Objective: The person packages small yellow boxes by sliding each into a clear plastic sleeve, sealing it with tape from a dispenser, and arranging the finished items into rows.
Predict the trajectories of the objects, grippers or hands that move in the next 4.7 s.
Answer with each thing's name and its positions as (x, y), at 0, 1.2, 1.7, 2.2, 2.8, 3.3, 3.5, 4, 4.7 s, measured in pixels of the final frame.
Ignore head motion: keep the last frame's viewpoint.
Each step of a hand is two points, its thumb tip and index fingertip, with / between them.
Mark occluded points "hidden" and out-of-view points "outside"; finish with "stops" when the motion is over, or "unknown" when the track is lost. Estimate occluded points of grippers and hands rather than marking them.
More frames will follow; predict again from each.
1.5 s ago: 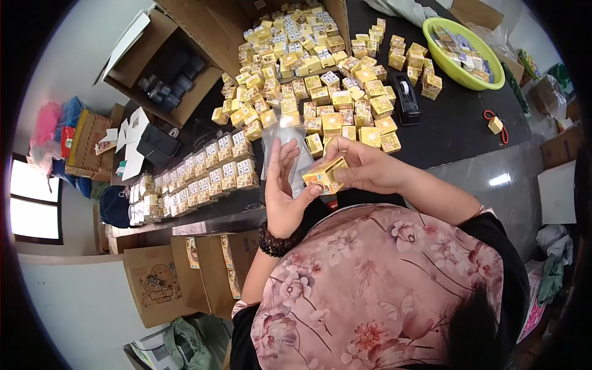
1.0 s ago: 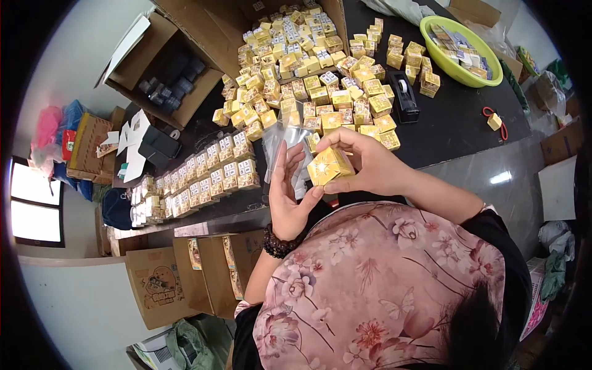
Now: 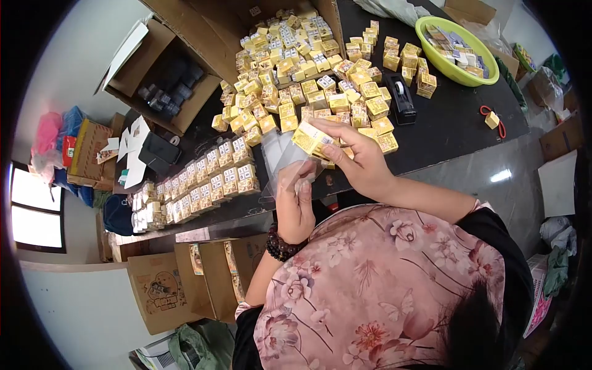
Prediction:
small yellow box: (313, 140) (321, 167) (314, 173) (282, 223) (300, 185) (316, 193) (331, 184) (337, 185) (350, 195)
clear plastic sleeve: (296, 168) (325, 183) (316, 186) (302, 211) (300, 184) (317, 189) (334, 175) (342, 176) (346, 182)
small yellow and white box: hidden hidden hidden hidden (372, 210) (403, 200) (383, 173) (351, 168) (344, 174)
left hand: (304, 182)/(304, 159) (321, 179)/(294, 151) (307, 179)/(303, 163) (281, 226)/(285, 199) (312, 186)/(290, 168) (327, 199)/(313, 176) (342, 197)/(328, 161) (342, 191)/(331, 151) (346, 196)/(337, 155)
right hand: (327, 145)/(320, 122) (321, 158)/(317, 153) (323, 165)/(315, 165) (333, 85)/(326, 80) (330, 183)/(327, 188) (410, 192)/(390, 187) (397, 159)/(376, 159) (359, 172)/(364, 160) (355, 177)/(355, 169)

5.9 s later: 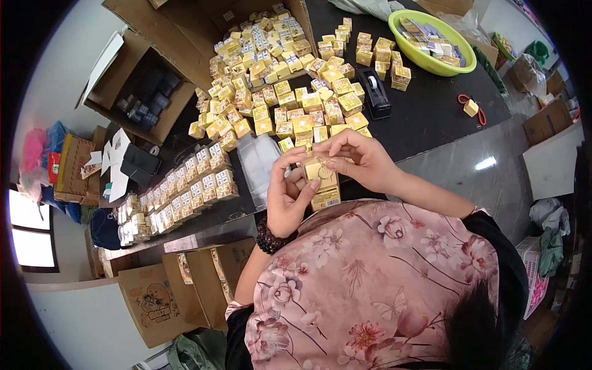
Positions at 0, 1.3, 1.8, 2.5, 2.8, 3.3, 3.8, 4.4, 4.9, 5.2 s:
small yellow box: (325, 197) (327, 197) (328, 189) (329, 176) (318, 171) (300, 159) (289, 165) (289, 174) (138, 192) hidden
clear plastic sleeve: (322, 184) (325, 184) (321, 148) (321, 165) (309, 160) (287, 153) (274, 160) (278, 168) (134, 188) (134, 193)
small yellow and white box: (320, 173) (324, 175) (321, 145) (315, 157) (302, 152) (277, 148) (262, 156) (268, 163) (132, 187) (133, 192)
left hand: (317, 183)/(298, 154) (317, 179)/(313, 161) (318, 168)/(321, 156) (314, 168)/(299, 149) (296, 160)/(285, 145) (276, 155)/(265, 135) (265, 167)/(248, 146) (262, 175)/(254, 153) (144, 184)/(124, 189) (141, 196)/(126, 191)
right hand: (330, 166)/(324, 156) (387, 102)/(386, 102) (358, 138)/(354, 142) (370, 109)/(378, 108) (383, 97)/(382, 99) (357, 132)/(356, 134) (310, 171)/(310, 165) (294, 183)/(319, 174) (278, 166)/(280, 167) (278, 161)/(279, 161)

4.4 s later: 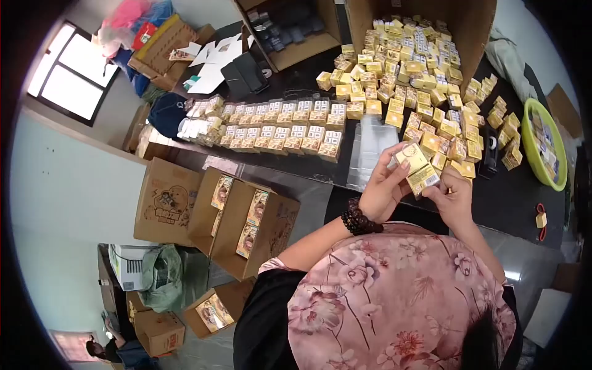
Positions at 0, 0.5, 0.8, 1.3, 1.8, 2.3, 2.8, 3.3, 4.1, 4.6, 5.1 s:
small yellow box: (424, 179) (240, 98) hidden hidden hidden hidden hidden hidden hidden hidden hidden
clear plastic sleeve: (417, 168) (238, 92) (225, 97) hidden hidden hidden hidden hidden hidden hidden hidden
small yellow and white box: (412, 158) (237, 90) (225, 96) hidden hidden hidden hidden hidden hidden hidden hidden
clear plastic sleeve: hidden hidden hidden hidden (374, 148) (424, 172) (413, 191) (419, 211) (431, 150) (438, 163) (434, 162)
small yellow box: (456, 173) (456, 173) (456, 173) (456, 173) (456, 173) (456, 173) (456, 173) (455, 175) (428, 189) (450, 160) (434, 151)
left hand: (405, 165)/(404, 142) (252, 94)/(226, 86) (231, 103)/(218, 90) (320, 109)/(316, 103) (367, 146)/(357, 144) (407, 163)/(401, 143) (406, 202)/(407, 193) (400, 225)/(407, 223) (435, 190)/(429, 143) (425, 167)/(429, 147) (431, 178)/(438, 151)
right hand: (420, 189)/(442, 195) (407, 165)/(408, 166) (404, 159)/(404, 160) (423, 163)/(424, 163) (437, 179)/(439, 180) (432, 171)/(425, 174) (421, 203)/(415, 195) (451, 185)/(458, 170) (442, 200)/(449, 184) (461, 173)/(465, 144) (453, 167)/(461, 143)

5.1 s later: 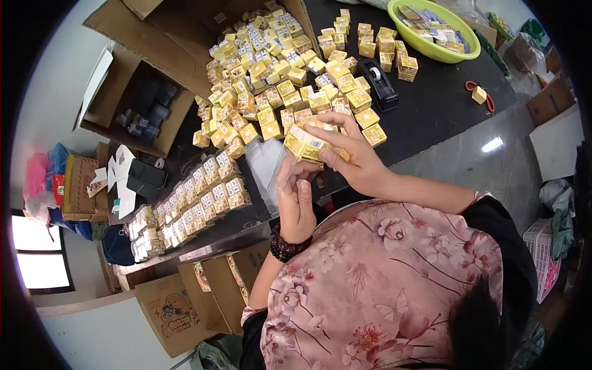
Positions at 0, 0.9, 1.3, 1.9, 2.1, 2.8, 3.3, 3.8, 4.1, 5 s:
clear plastic sleeve: (298, 166) (318, 189) (317, 192) (285, 174) (296, 189) (300, 171) (302, 179) (302, 175) (311, 180) (334, 198)
small yellow box: (305, 143) (315, 173) (316, 179) (263, 168) (278, 191) hidden hidden hidden hidden (340, 209)
small yellow and white box: hidden hidden hidden (307, 62) (313, 65) (300, 169) (305, 173) (305, 168) (310, 173) (329, 186)
left hand: (304, 184)/(295, 152) (314, 184)/(290, 162) (314, 187)/(291, 162) (256, 175)/(252, 168) (270, 195)/(264, 178) (293, 180)/(276, 152) (324, 192)/(291, 154) (321, 184)/(289, 150) (331, 193)/(301, 151) (340, 203)/(328, 156)
right hand: (322, 153)/(314, 123) (317, 169)/(312, 161) (317, 169)/(310, 165) (311, 67)/(306, 54) (315, 67)/(309, 51) (315, 159)/(317, 151) (336, 177)/(318, 167) (333, 176)/(327, 172) (329, 177)/(321, 170) (336, 184)/(334, 174)

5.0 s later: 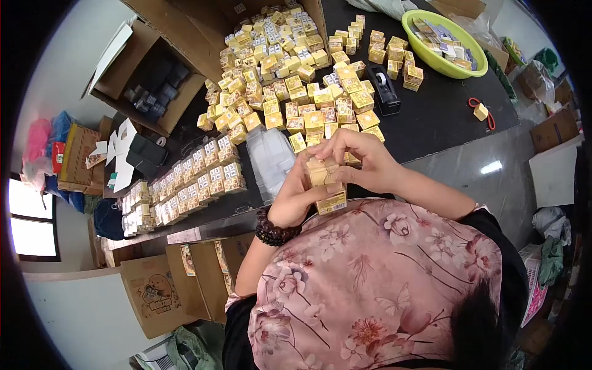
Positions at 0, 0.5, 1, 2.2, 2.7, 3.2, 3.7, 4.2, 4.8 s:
clear plastic sleeve: (327, 185) (330, 192) (323, 180) (304, 156) (314, 162) (304, 160) (305, 160) (291, 151) (279, 156)
small yellow box: (331, 200) (332, 207) (327, 197) hidden (321, 174) (314, 172) (314, 173) (305, 159) (295, 164)
small yellow and white box: (323, 173) (330, 182) (322, 172) (305, 154) (309, 152) (295, 151) (297, 151) (280, 143) (270, 151)
left hand: (332, 190)/(326, 146) (336, 198)/(334, 156) (313, 165)/(322, 143) (310, 158)/(280, 125) (304, 150)/(298, 128) (274, 139)/(303, 134) (276, 139)/(308, 137) (252, 139)/(282, 127) (241, 152)/(269, 133)
right hand: (330, 170)/(329, 161) (334, 175)/(321, 168) (395, 92)/(399, 90) (326, 158)/(330, 162) (324, 160)/(335, 163) (386, 95)/(390, 97) (394, 100)/(394, 100) (364, 132)/(366, 134) (307, 168)/(316, 160)

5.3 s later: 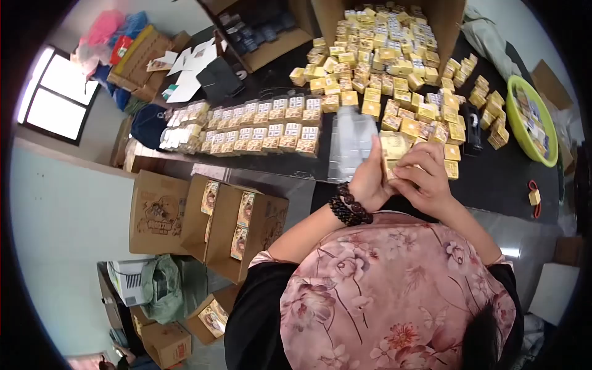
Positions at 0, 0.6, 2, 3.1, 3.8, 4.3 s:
clear plastic sleeve: (396, 157) (207, 111) hidden hidden hidden hidden
small yellow and white box: (395, 146) (207, 108) hidden hidden hidden hidden
clear plastic sleeve: hidden hidden (397, 169) (416, 205) (427, 164) (417, 163)
small yellow box: (450, 169) (450, 169) (450, 169) (452, 170) (444, 169) (438, 159)
left hand: (372, 136)/(403, 146) (215, 112)/(203, 110) (390, 172)/(379, 141) (390, 214)/(394, 215) (417, 173)/(414, 152) (411, 171)/(412, 148)
right hand: (395, 184)/(397, 170) (415, 155)/(413, 148) (420, 176)/(417, 177) (451, 180)/(452, 163) (446, 176)/(452, 154) (447, 170)/(451, 153)

